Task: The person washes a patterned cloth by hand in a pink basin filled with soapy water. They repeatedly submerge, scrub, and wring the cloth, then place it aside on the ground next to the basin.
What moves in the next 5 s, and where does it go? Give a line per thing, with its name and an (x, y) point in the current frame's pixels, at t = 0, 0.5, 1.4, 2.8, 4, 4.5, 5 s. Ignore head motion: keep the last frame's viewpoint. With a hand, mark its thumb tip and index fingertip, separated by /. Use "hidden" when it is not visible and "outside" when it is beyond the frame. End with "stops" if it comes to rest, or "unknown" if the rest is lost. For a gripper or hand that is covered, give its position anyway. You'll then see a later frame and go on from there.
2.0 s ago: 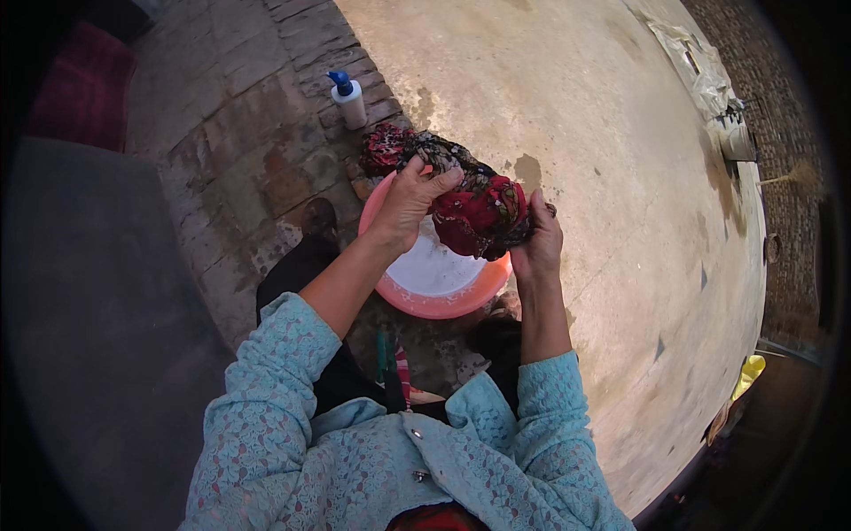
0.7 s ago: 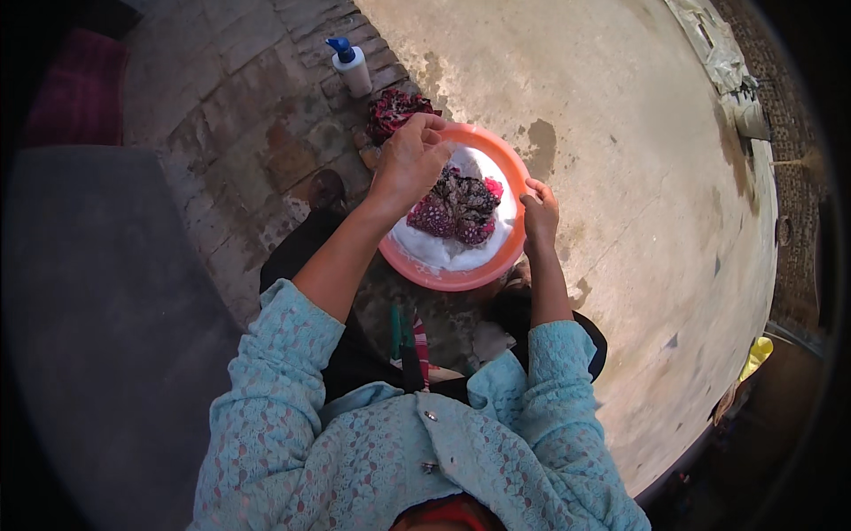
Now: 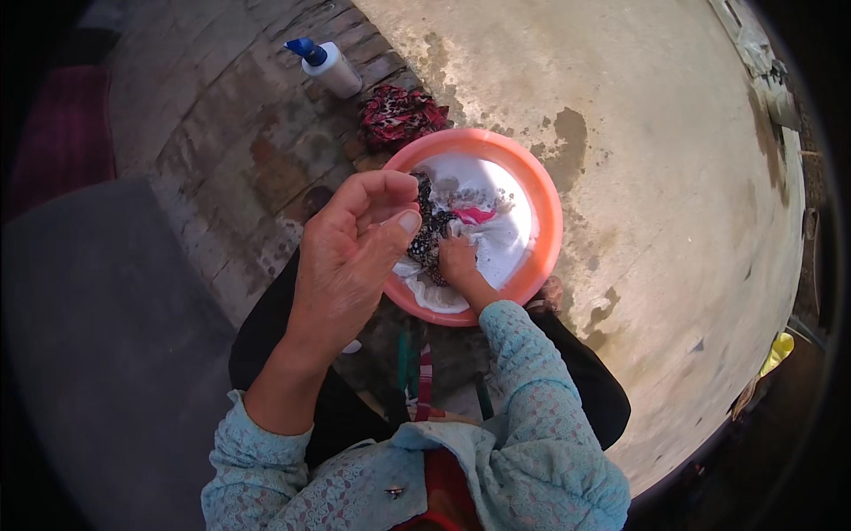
black and red patterned cloth: (433, 234) (432, 287) (465, 429) (427, 450) (532, 481) outside (382, 501)
left hand: (414, 215)/(413, 184) (431, 192)/(431, 172) (478, 243)/(502, 230) (474, 216)/(485, 213) (497, 199)/(522, 194) (482, 227)/(501, 253) (461, 212)/(502, 220)
right hand: (437, 256)/(444, 242) (484, 265)/(477, 253) (488, 276)/(520, 253) (432, 316)/(456, 282) (595, 243)/(577, 193) (441, 334)/(464, 327) (448, 293)/(485, 274)

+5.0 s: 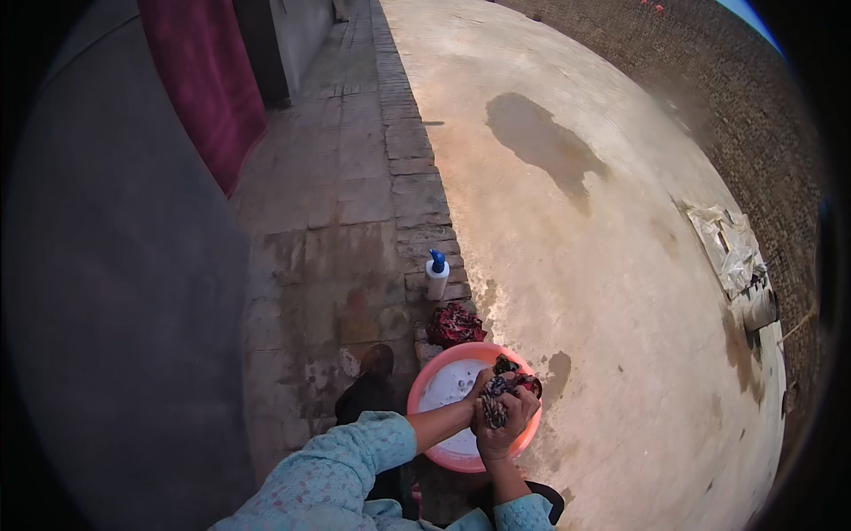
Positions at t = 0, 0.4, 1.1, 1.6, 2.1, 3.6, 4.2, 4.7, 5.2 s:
black and red patterned cloth: (505, 392) (498, 394) (525, 402) (529, 400) (518, 413) (513, 368) (524, 384) (517, 390) (505, 376)
left hand: (504, 369)/(521, 378) (518, 373)/(515, 377) (519, 390)/(521, 394) (528, 371)/(542, 384) (524, 387)/(528, 391) (487, 346)/(524, 353) (518, 362)/(524, 360) (520, 368)/(527, 366) (509, 364)/(526, 364)
right hand: (489, 401)/(510, 395) (497, 406)/(512, 389) (552, 379)/(551, 379) (546, 385)/(553, 369) (550, 378)/(543, 381) (502, 398)/(519, 391) (528, 386)/(531, 368) (528, 381)/(530, 377) (506, 392)/(515, 374)

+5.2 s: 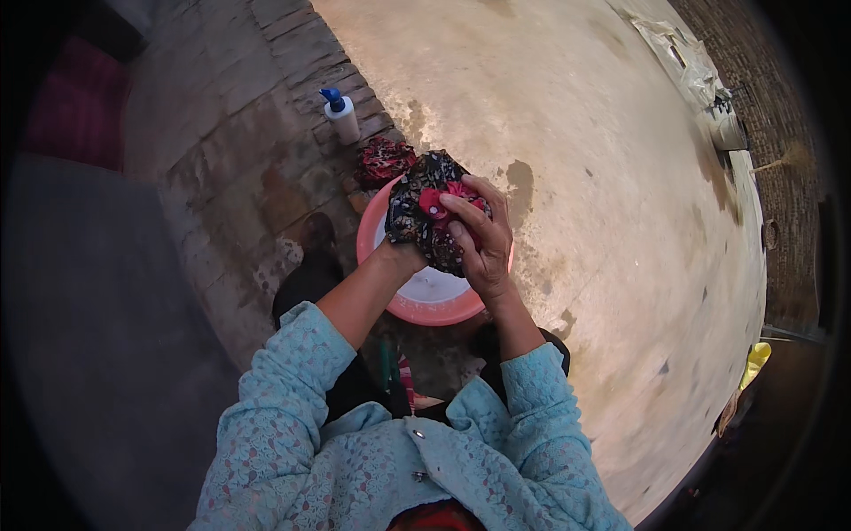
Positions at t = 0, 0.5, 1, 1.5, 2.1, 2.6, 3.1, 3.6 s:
black and red patterned cloth: (433, 211) (456, 226) (479, 244) (463, 231) (434, 235) (425, 214) (417, 240) (423, 292)
left hand: (441, 190)/(466, 185) (460, 222)/(471, 220) (476, 221)/(461, 227) (454, 214)/(452, 214) (437, 192)/(434, 194) (402, 197)/(404, 197) (421, 190)/(422, 186) (443, 213)/(451, 228)
right hand: (445, 230)/(450, 203) (461, 232)/(472, 220) (510, 194)/(488, 197) (504, 204)/(493, 222) (470, 242)/(480, 235) (410, 269)/(410, 243) (445, 260)/(431, 249) (537, 237)/(526, 220)

